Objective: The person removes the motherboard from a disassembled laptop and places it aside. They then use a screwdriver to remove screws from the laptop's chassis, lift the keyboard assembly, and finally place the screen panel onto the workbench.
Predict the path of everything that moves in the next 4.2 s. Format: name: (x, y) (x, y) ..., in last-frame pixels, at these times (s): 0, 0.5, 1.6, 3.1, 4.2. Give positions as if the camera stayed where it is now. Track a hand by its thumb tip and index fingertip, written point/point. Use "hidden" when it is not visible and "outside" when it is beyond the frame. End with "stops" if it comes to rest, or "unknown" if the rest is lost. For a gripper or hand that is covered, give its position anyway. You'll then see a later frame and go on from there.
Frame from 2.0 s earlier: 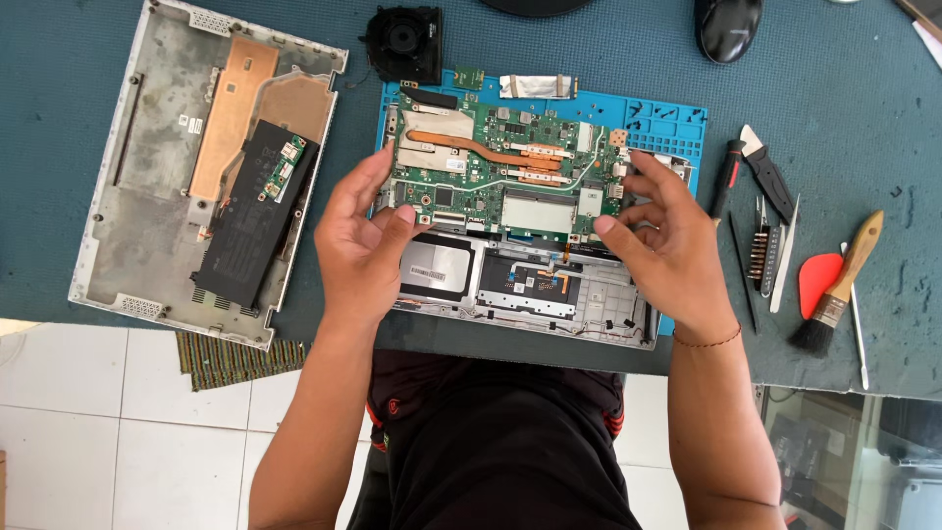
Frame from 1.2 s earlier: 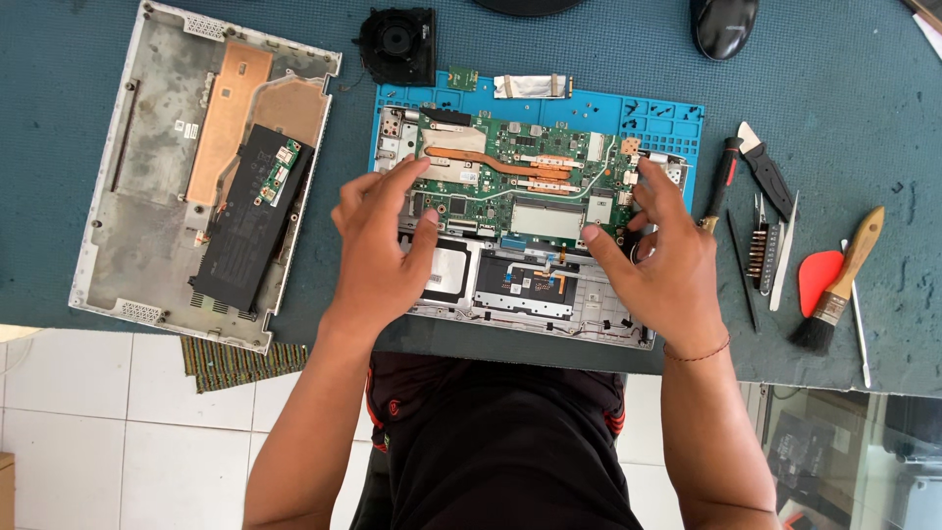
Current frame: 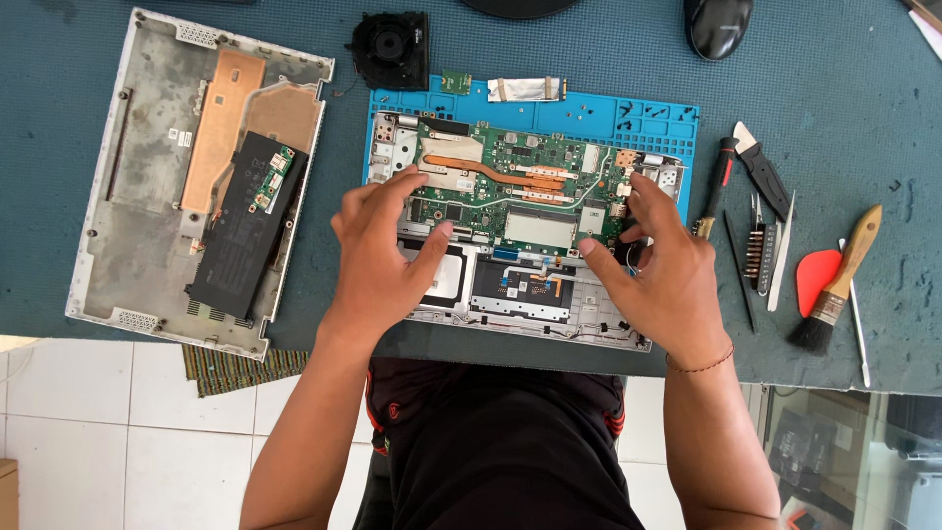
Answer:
left hand: (447, 229)/(430, 184) (447, 214)/(423, 167) (436, 192)/(419, 156) (356, 247)/(358, 245) (408, 191)/(394, 154)
right hand: (584, 241)/(634, 179) (609, 221)/(654, 172) (624, 221)/(663, 174) (681, 223)/(678, 226) (626, 186)/(660, 161)

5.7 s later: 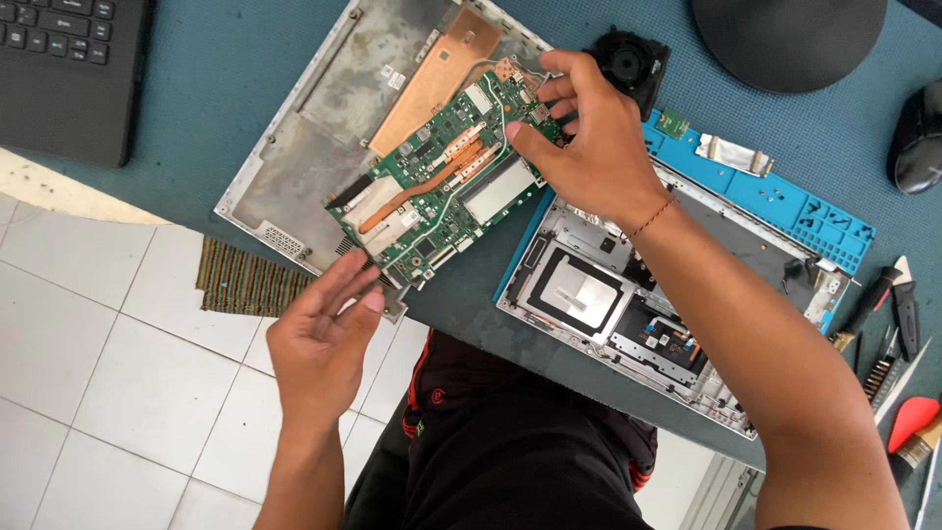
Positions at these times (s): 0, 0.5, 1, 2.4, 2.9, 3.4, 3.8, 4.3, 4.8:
green motherboard with copper heat pipe: (446, 177) (407, 176) (358, 141) (403, 166) stops
open silver laptop chassis: (640, 294) (640, 294) (640, 294) (640, 294) (660, 278) (639, 281) stops
left hand: (379, 303)/(352, 257) (325, 301)/(308, 268) (212, 250)/(212, 224) (359, 295)/(364, 292) (584, 304)/(562, 250) (599, 369)/(586, 253) (597, 356)/(583, 256) (594, 358)/(572, 266) (598, 363)/(572, 247)
right hand: (513, 131)/(543, 61) (468, 126)/(495, 46) (454, 73)/outside (773, 176)/(772, 174) (833, 358)/(843, 355) (819, 366)/(825, 360) (832, 370)/(831, 355) (813, 366)/(826, 357) (823, 352)/(848, 338)

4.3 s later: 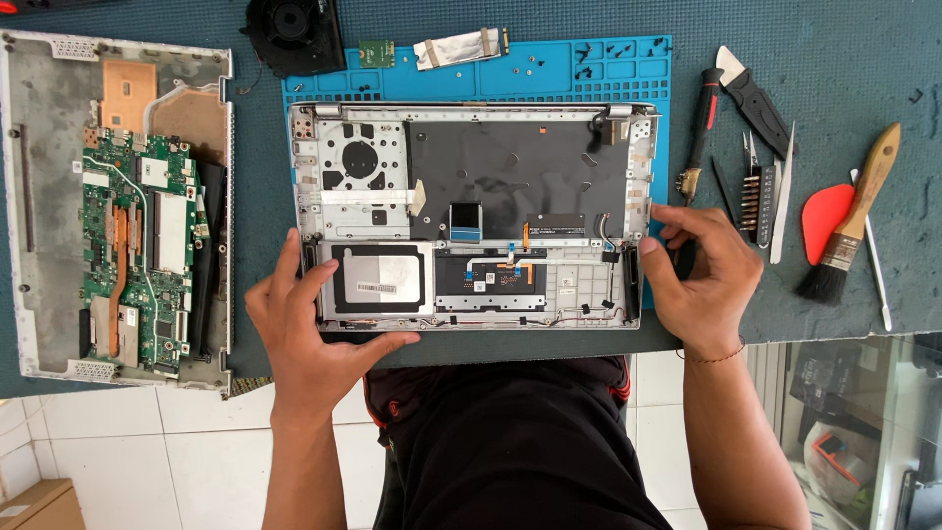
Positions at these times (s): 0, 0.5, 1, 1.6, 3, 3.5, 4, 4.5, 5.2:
left hand: (417, 338)/(336, 265) (420, 342)/(323, 249) (419, 342)/(329, 260) (390, 364)/(321, 272) (374, 329)/(318, 261) (376, 308)/(318, 260) (371, 306)/(311, 272) (585, 371)/(561, 353) (612, 340)/(601, 331)
right hand: (648, 232)/(657, 215) (656, 210)/(675, 182) (647, 195)/(666, 180) (648, 194)/(665, 170) (676, 152)/(685, 149) (683, 156)/(688, 142) (692, 166)/(719, 138) (708, 201)/(720, 191) (695, 165)/(725, 136)

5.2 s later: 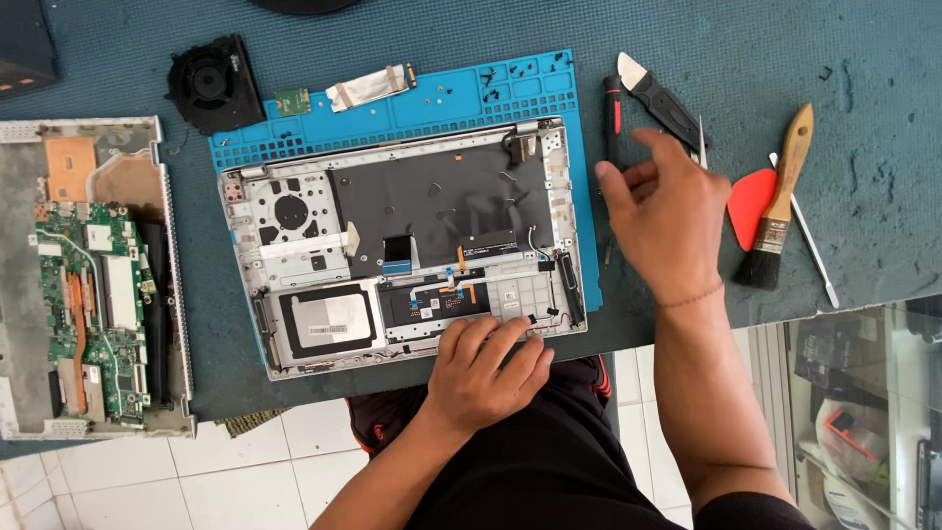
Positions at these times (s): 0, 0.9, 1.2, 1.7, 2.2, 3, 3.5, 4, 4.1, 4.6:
black and red screwdriver: (614, 127) (660, 177) (640, 169) (649, 169) (649, 176) (648, 173) (642, 197) (224, 156) (173, 142) (148, 150)
left hand: (549, 349)/(537, 341) (549, 352)/(539, 343) (548, 351)/(539, 344) (517, 385)/(505, 370) (252, 328)/(239, 314) (244, 290)/(219, 255) (237, 215)/(220, 154) (222, 211)/(211, 172) (222, 212)/(215, 176) (211, 221)/(218, 194)
right hand: (612, 169)/(634, 139) (626, 206)/(622, 179) (606, 202)/(606, 177) (627, 192)/(618, 173) (632, 200)/(624, 202) (637, 186)/(609, 186) (631, 203)/(613, 196) (226, 200)/(202, 144) (181, 180)/(145, 109) (162, 182)/(103, 108)

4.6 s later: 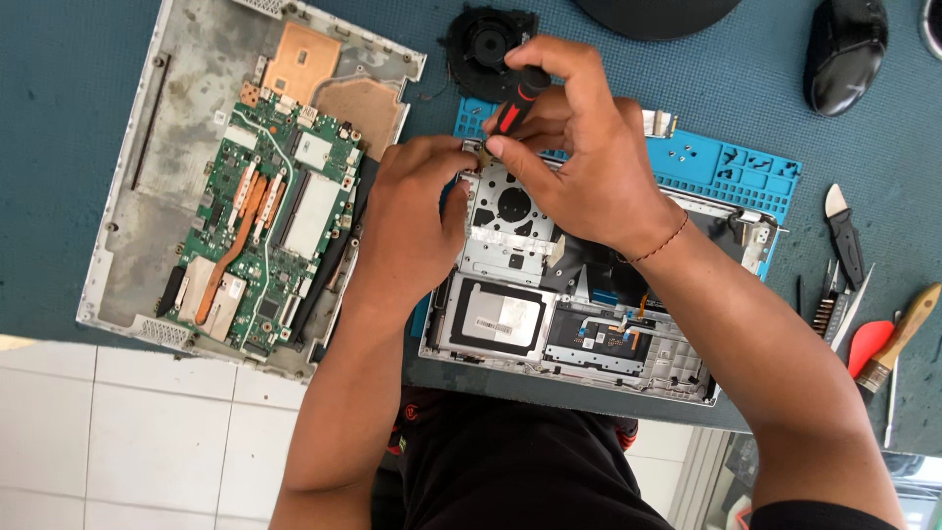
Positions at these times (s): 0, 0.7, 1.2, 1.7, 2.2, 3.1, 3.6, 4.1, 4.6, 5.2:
black and red screwdriver: (511, 113) (493, 138) (492, 154) (486, 159) (480, 158) (492, 145) (487, 147) (489, 151) (491, 148) (495, 125)
left hand: (457, 185)/(477, 162) (455, 183)/(476, 157) (456, 181)/(474, 156) (453, 177)/(465, 146) (454, 174)/(467, 151) (454, 174)/(472, 155) (455, 176)/(469, 148) (457, 175)/(468, 164) stops
right hand: (488, 144)/(520, 63) (459, 156)/(496, 120) (485, 163)/(494, 149) (490, 169)/(480, 148) (483, 160)/(479, 155) (461, 164)/(501, 131) (492, 161)/(483, 141) (489, 155)/(479, 146) (491, 156)/(479, 142) (488, 144)/(488, 134)

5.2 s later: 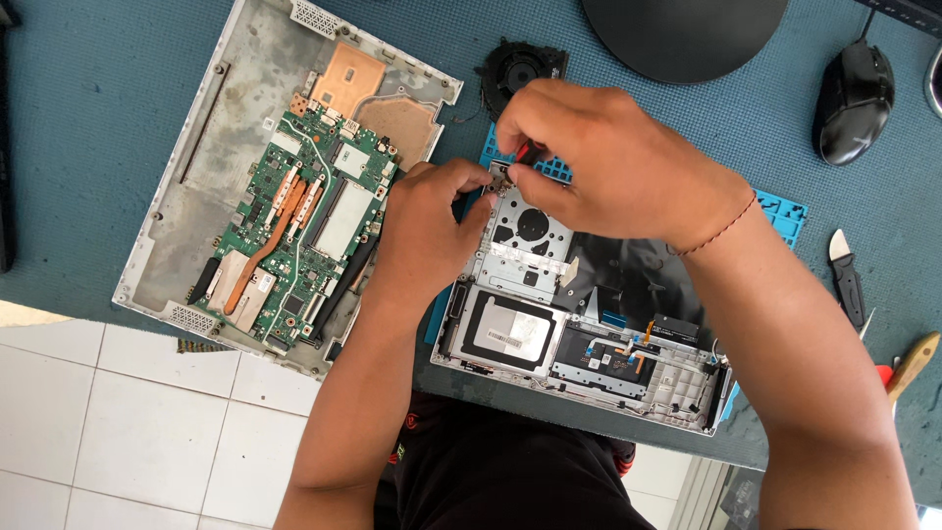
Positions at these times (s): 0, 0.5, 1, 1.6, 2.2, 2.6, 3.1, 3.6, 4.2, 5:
right hand: (518, 169)/(519, 159) (497, 166)/(527, 151) (512, 163)/(506, 154) (522, 172)/(501, 156) (511, 172)/(504, 156) (520, 170)/(506, 165) (519, 174)/(498, 158) (516, 176)/(502, 153) (507, 172)/(514, 151) (498, 174)/(510, 144)

